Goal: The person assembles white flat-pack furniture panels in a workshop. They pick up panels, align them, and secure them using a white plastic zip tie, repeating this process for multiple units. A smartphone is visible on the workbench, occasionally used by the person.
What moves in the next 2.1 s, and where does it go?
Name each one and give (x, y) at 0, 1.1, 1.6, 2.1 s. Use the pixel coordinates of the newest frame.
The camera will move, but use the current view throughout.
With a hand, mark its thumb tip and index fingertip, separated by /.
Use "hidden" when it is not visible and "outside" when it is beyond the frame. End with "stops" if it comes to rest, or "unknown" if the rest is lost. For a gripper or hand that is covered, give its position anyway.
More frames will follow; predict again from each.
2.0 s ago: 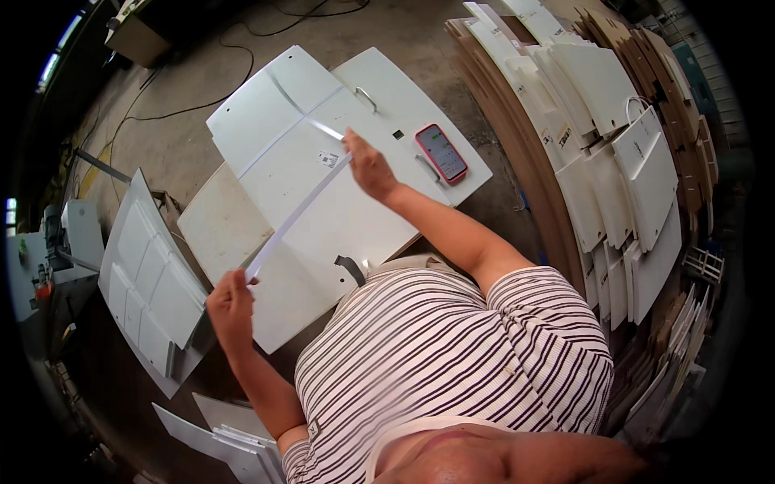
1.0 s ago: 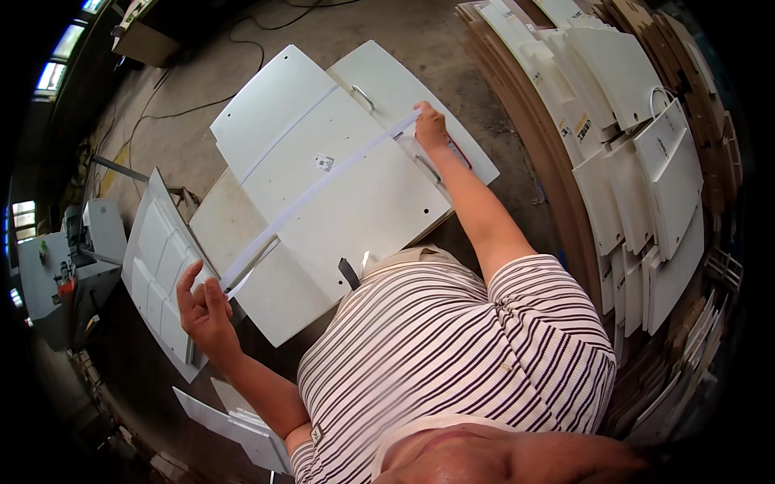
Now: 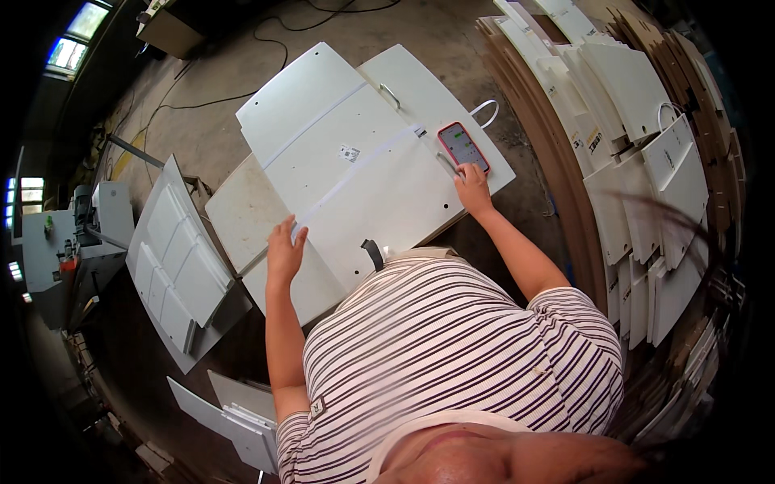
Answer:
left hand: (303, 229)/(292, 217) (365, 272)/(354, 271) (370, 268)/(361, 265) (345, 241)/(350, 249)
right hand: (457, 177)/(461, 169) (470, 179)/(479, 180) (468, 164)/(474, 170) (449, 167)/(459, 179)

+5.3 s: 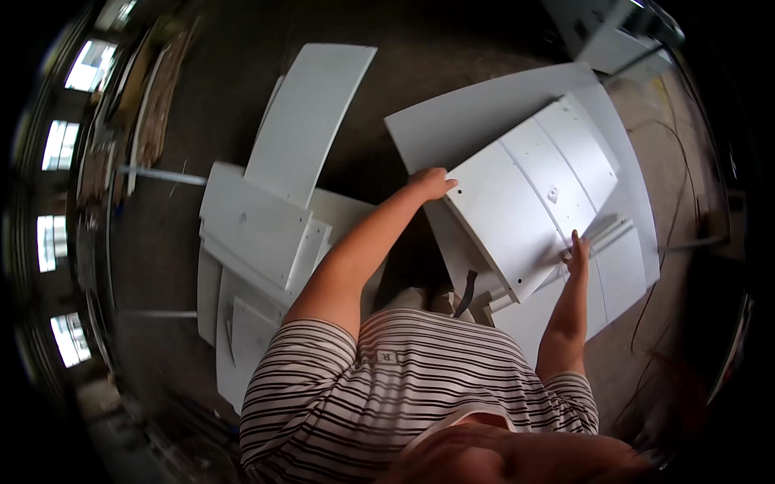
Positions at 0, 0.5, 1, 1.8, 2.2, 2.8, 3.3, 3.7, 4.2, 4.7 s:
bundle of white panels: (535, 194) (523, 173) stops
bundle of notched white panels: (254, 226) (254, 226) (254, 226) (260, 236) (268, 248) (270, 247) (302, 283) (314, 307) (341, 322) (400, 294)
left hand: (458, 184)/(443, 180) (396, 335)/(396, 338) (367, 341)/(371, 342) (303, 289)/(303, 294) (326, 303)/(321, 306) (316, 297)/(316, 307) (347, 348)/(351, 346) (317, 348)/(323, 347) (323, 370)/(332, 367) (326, 324)/(323, 317)
right hand: (571, 228)/(573, 237) (485, 271)/(485, 272) (422, 241)/(426, 239) (322, 231)/(319, 212) (344, 239)/(337, 219) (331, 225)/(339, 214) (390, 275)/(398, 266) (363, 286)/(378, 291) (385, 298)/(398, 302) (448, 332)/(440, 333)

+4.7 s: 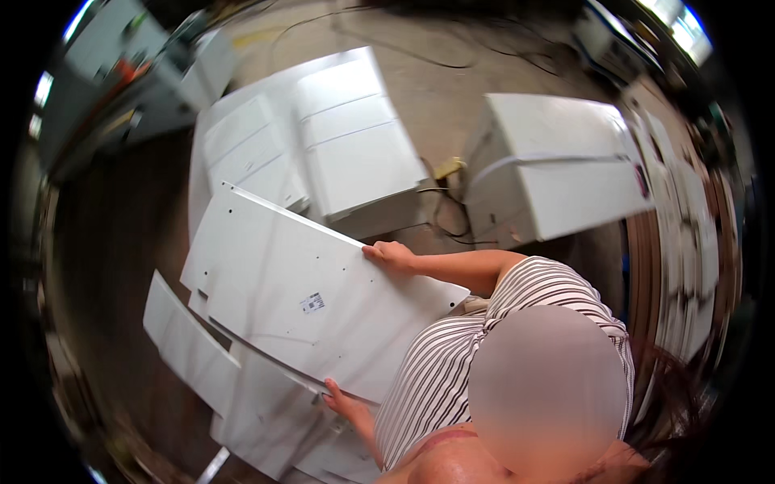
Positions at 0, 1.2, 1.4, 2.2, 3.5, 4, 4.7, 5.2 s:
bundle of notched white panels: (315, 296) (447, 163) (466, 162) (491, 162) (498, 146) stops
white plastic strap: (533, 160) (533, 160) (533, 160) (533, 160) (534, 85) (528, 97) (459, 82) (473, 83)
left hand: (329, 385)/(331, 386) (391, 223)/(384, 228) (419, 224)/(403, 232) (445, 213)/(439, 227) (522, 94)/(518, 114) (521, 91)/(516, 104) (461, 183)/(450, 174) (463, 261)/(457, 262)
right hand: (365, 251)/(377, 261) (510, 208)/(505, 223) (532, 203)/(527, 217) (561, 186)/(555, 202) (527, 109)/(539, 94) (537, 104)/(537, 102) (531, 110)/(530, 113) (532, 112)/(529, 109)

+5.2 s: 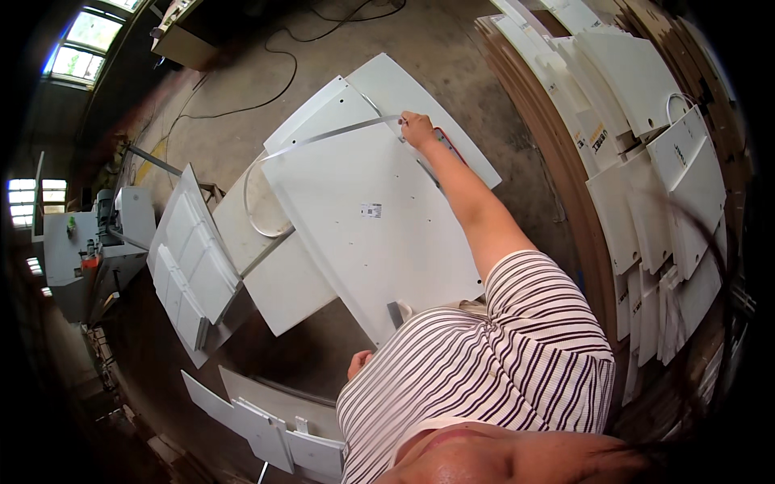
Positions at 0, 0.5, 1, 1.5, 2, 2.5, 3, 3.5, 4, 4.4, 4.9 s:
bundle of notched white panels: (369, 208) (369, 208) (369, 208) (369, 208) (375, 207) (379, 209) (377, 211) (376, 210) (349, 196) (334, 172) (329, 169)
white plastic strap: (321, 137) (327, 104) (321, 143) (353, 200) (344, 170) (343, 175) (340, 177) (338, 175) (310, 153) (298, 135) (299, 133)
left hand: (370, 354)/(369, 352) (375, 355)/(372, 351) (373, 369)/(371, 364) (374, 359)/(370, 354) (378, 332)/(367, 320) (389, 332)/(364, 307) (390, 331)/(362, 310) (378, 322)/(383, 321) (345, 303)/(351, 306) (326, 278)/(331, 282) (266, 263)/(276, 259)
right hand: (405, 124)/(400, 121) (419, 120)/(419, 116) (410, 133)/(404, 127) (394, 154)/(391, 133) (485, 257)/(497, 248) (476, 277)/(475, 268) (475, 274)/(473, 269) (473, 273)/(471, 270) (446, 250)/(444, 247) (431, 218)/(430, 215) (432, 219)/(438, 228)

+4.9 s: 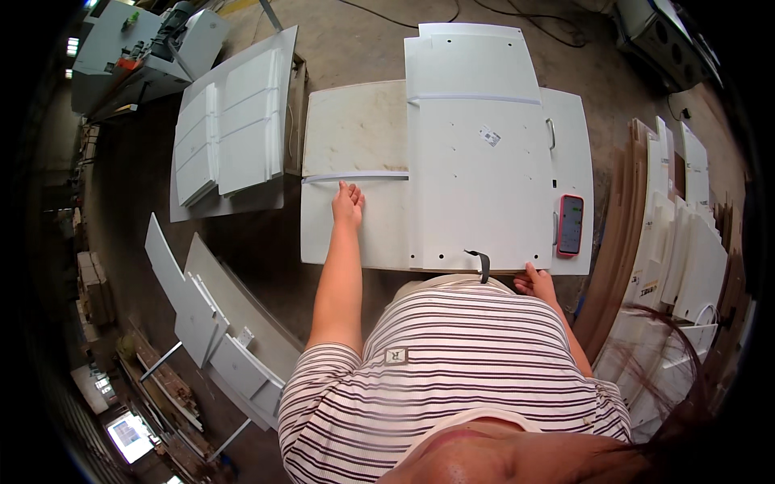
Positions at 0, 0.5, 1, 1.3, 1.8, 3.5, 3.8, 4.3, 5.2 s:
white plastic strap: (354, 177) (427, 117) (513, 189) (517, 175) (510, 171) (471, 165) stops
left hand: (339, 182)/(350, 184) (423, 204)/(407, 223) (367, 162)/(368, 191) (414, 161)/(415, 161) (413, 168)/(412, 160) (387, 258)/(377, 228) (388, 257)/(376, 227) (387, 255)/(375, 226) (383, 244)/(371, 229)
right hand: (529, 263)/(523, 271) (465, 211)/(471, 178) (594, 189)/(593, 187) (582, 173)/(578, 174) (572, 196)/(582, 193) (563, 215)/(575, 207) stops

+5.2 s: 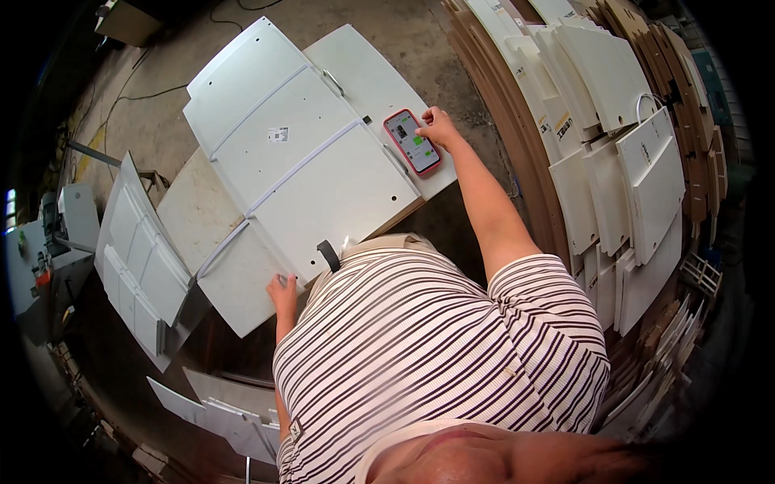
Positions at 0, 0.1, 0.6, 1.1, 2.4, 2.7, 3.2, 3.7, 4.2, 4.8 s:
bundle of notched white panels: (293, 149) (293, 149) (293, 149) (293, 149) (297, 145) (288, 158) (242, 233) (176, 278) (154, 306) (134, 310)
white plastic strap: (257, 109) (257, 109) (257, 109) (257, 109) (258, 106) (250, 123) (209, 193) (145, 252) (130, 293) (115, 294)
white plastic strap: (303, 162) (303, 162) (303, 162) (303, 162) (301, 160) (291, 181) (244, 260) (173, 296) (148, 318) (129, 321)
left hand: (292, 278)/(277, 273) (297, 273)/(286, 271) (295, 271)/(289, 268) (292, 273)/(288, 270) (285, 254)/(301, 257) (277, 275)/(294, 281) (236, 347)/(249, 352) (183, 368)/(194, 375) (163, 378)/(171, 383) (142, 370)/(148, 373)
right hand: (417, 133)/(424, 118) (416, 133)/(423, 118) (418, 131)/(424, 116) (420, 140)/(424, 121) (395, 151)/(412, 158) (386, 173)/(401, 176) (267, 206)/(288, 208) (168, 251)/(188, 246) (137, 278)/(150, 269) (120, 296)/(132, 292)

